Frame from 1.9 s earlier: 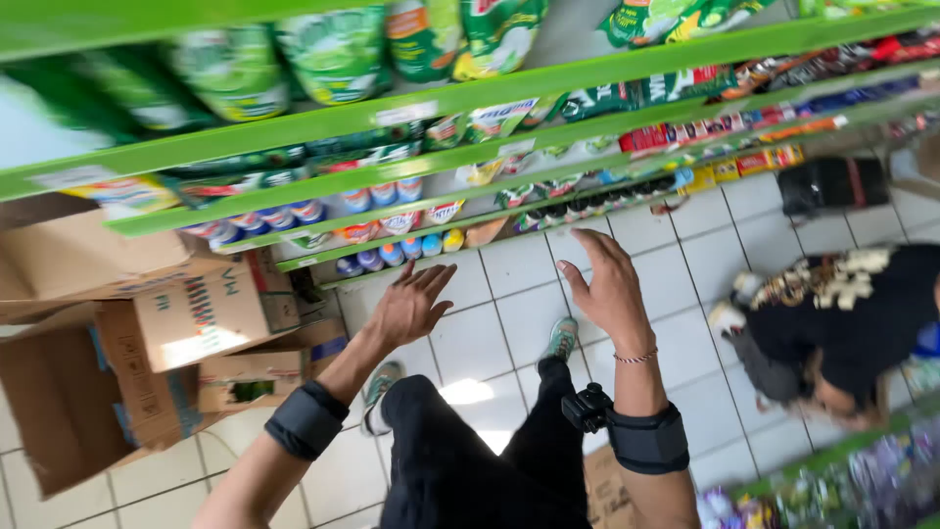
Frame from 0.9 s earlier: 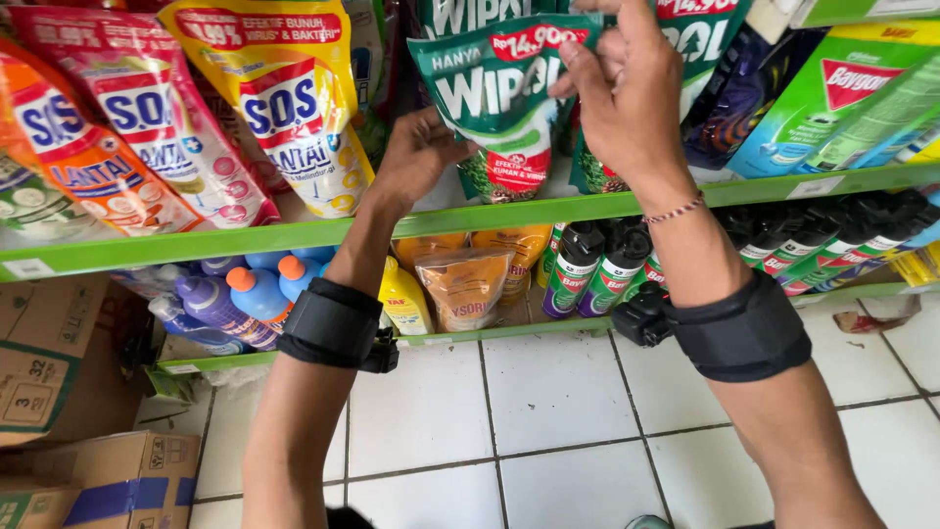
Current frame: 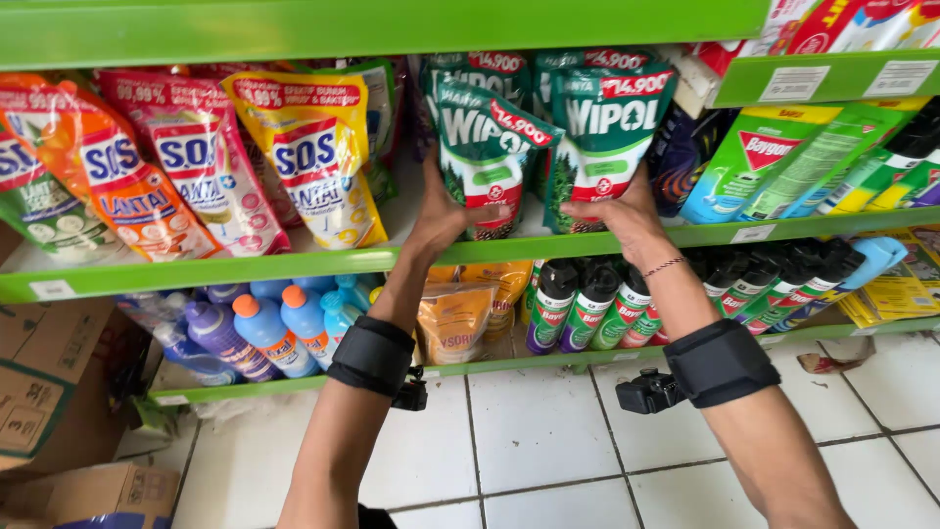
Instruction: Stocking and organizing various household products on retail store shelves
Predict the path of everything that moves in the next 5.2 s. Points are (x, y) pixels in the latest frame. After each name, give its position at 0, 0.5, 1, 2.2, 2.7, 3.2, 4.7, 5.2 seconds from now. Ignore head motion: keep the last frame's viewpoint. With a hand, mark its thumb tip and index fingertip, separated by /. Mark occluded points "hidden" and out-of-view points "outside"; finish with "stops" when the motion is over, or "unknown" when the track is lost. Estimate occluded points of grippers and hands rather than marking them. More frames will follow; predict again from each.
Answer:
green Wipol pouch with folded top: (485, 159) (448, 160) (446, 178) (484, 251) stops
green Wipol pouch: (602, 144) (552, 152) (545, 178) (558, 248) stops
orange and clear Vsorb pouch: (454, 320) (454, 320) (454, 320) (454, 320) (481, 343) (483, 345) (502, 358) (504, 361)
orange and clear Vsorb pouch: (425, 301) (425, 301) (425, 301) (425, 301) (425, 301) (425, 301) (443, 336) (439, 341)
left hand: (505, 211)/(438, 141) (467, 204)/(427, 152) (464, 217)/(420, 168) (477, 335)/(473, 318) (463, 336)/(474, 317) (473, 338)/(482, 327) (422, 341)/(427, 315) (402, 348)/(408, 333)
right hand: (566, 209)/(595, 153) (516, 230)/(569, 160) (546, 234)/(556, 162) (517, 332)/(497, 298) (504, 298)/(503, 295) (497, 284)/(496, 281) (448, 320)/(463, 303) (455, 317)/(461, 306)

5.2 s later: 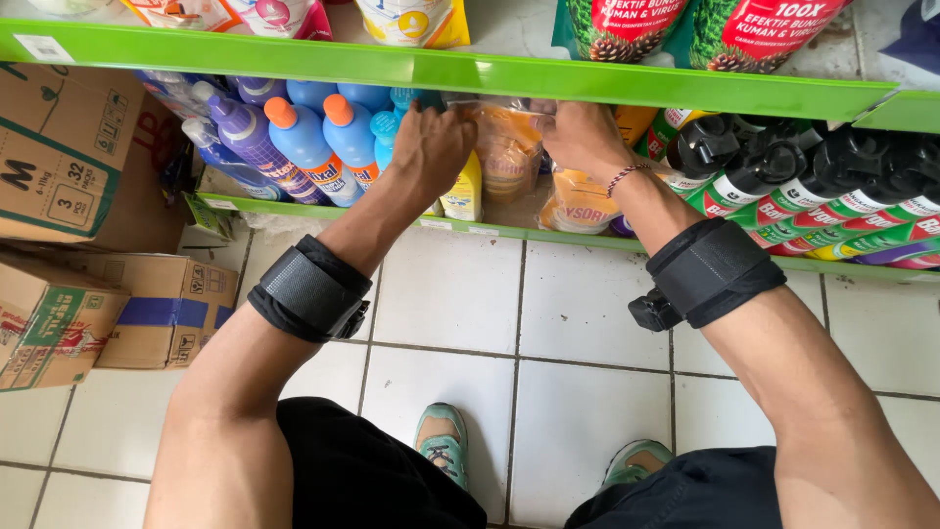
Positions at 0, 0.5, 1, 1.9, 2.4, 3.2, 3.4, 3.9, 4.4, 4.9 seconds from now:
orange and clear Vsorb pouch: (583, 197) (587, 192) (585, 201) (595, 203) (630, 207) stops
orange and clear Vsorb pouch: (507, 150) (519, 148) (513, 162) (509, 161) (453, 114) stops
left hand: (455, 145)/(466, 127) (453, 144)/(460, 129) (473, 174)/(469, 92) (478, 137)/(470, 95) (501, 136)/(493, 132) (603, 143)/(621, 111) (604, 144)/(617, 112) (601, 145)/(620, 113) (596, 138)/(614, 99) (596, 136)/(617, 98)
right hand: (532, 120)/(543, 106) (564, 106)/(560, 115) (560, 129)/(555, 124) (568, 182)/(600, 109) (686, 182)/(676, 147) outside outside outside outside outside

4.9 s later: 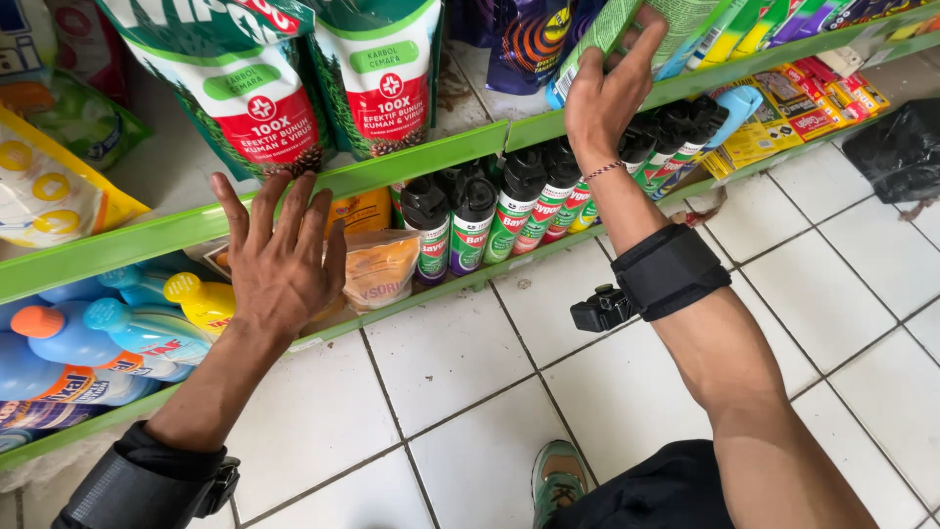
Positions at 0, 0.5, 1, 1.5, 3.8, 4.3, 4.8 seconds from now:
green Baygon pack: (595, 47) (574, 65) (566, 40) (561, 10) hidden hidden hidden
left hand: (330, 228)/(323, 195) (337, 223)/(327, 192) (336, 224)/(323, 183) (327, 226)/(313, 183) (39, 244)/outside outside outside
right hand: (595, 52)/(638, 4) (562, 49)/(597, 17) (533, 46)/outside (550, 40)/outside unknown

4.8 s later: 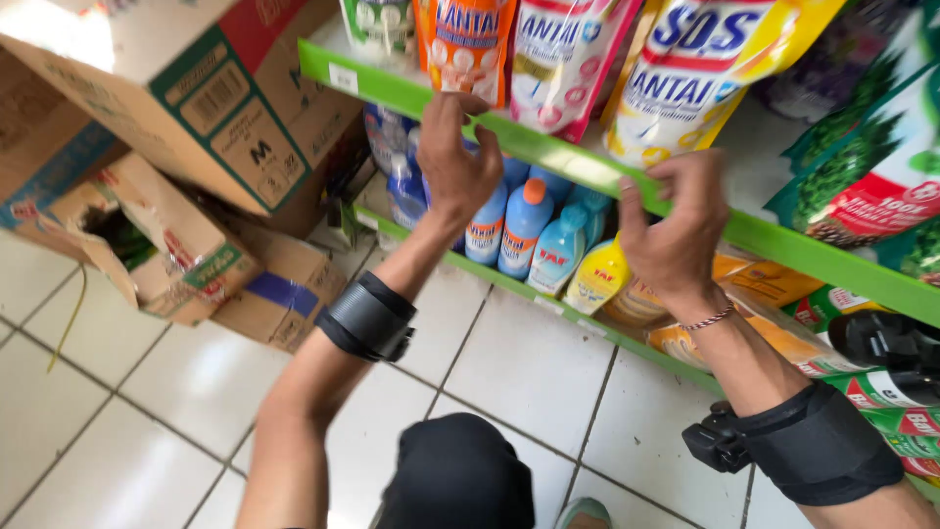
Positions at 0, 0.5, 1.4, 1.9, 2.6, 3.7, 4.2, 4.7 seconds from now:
large blue detergent bottle with clear cap: (385, 135) (385, 135) (385, 135) (385, 135) (385, 135) (385, 135) (337, 113) (344, 101)
left hand: (483, 132)/(485, 114) (458, 168)/(463, 131) (435, 160)/(453, 134) (443, 165)/(448, 144) (390, 171)/(400, 142) (406, 145)/(406, 127) (384, 88)/(377, 75) (369, 60)/(365, 45)
right hand: (620, 185)/(665, 172) (482, 177)/(492, 147) (527, 220)/(557, 204) (535, 233)/(546, 227) (518, 218)/(543, 180) (513, 216)/(542, 191) (511, 204)/(541, 175) (510, 206)/(542, 177)

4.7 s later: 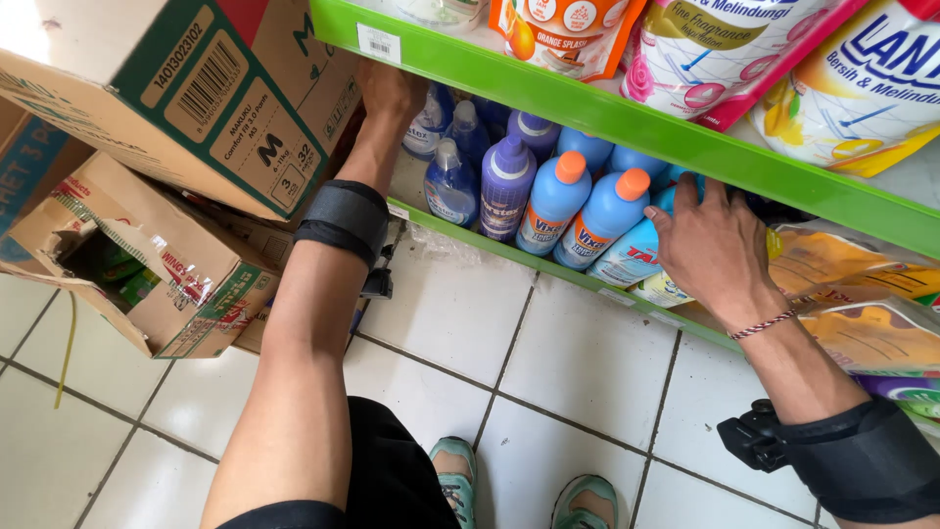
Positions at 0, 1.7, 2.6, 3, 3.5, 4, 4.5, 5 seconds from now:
large blue detergent bottle with clear cap: (426, 121) hidden (414, 131) (409, 129) (420, 148) (423, 158) (454, 173) (454, 173)
right hand: (647, 220)/(686, 178) (648, 206)/(692, 169) (654, 206)/(700, 172) (651, 208)/(695, 177) (657, 211)/(700, 181) (659, 205)/(691, 158) (650, 219)/(667, 172) (680, 220)/(671, 197)

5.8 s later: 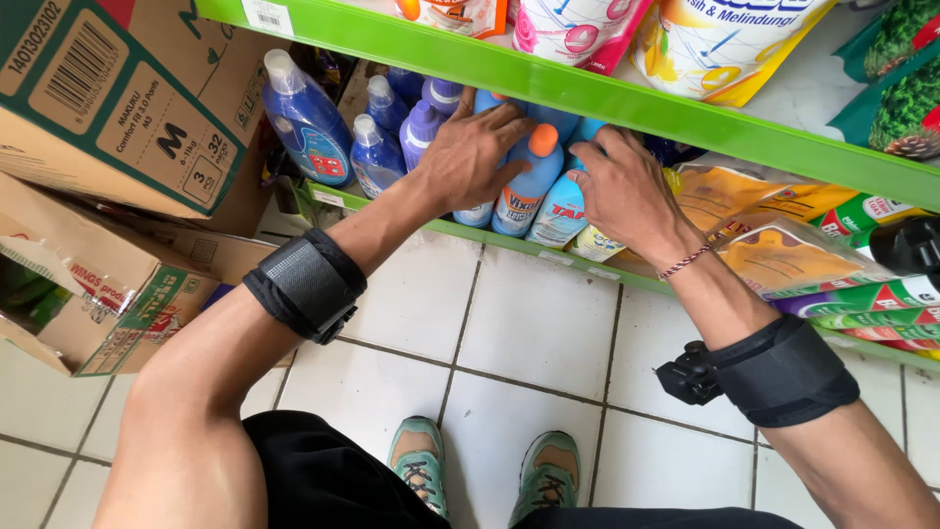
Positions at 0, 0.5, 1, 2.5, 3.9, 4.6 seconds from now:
yellow TAF bottle: (602, 240) (612, 244) (618, 229) (604, 253) (659, 128) (659, 128)
left hand: (520, 170)/(532, 126) (565, 157)/(559, 125) (554, 118)/(559, 100) (559, 131)/(559, 118) outside outside
right hand: (570, 181)/(576, 152) (609, 144)/(620, 119) (611, 123)/(605, 115) (569, 144)/(593, 123) outside outside

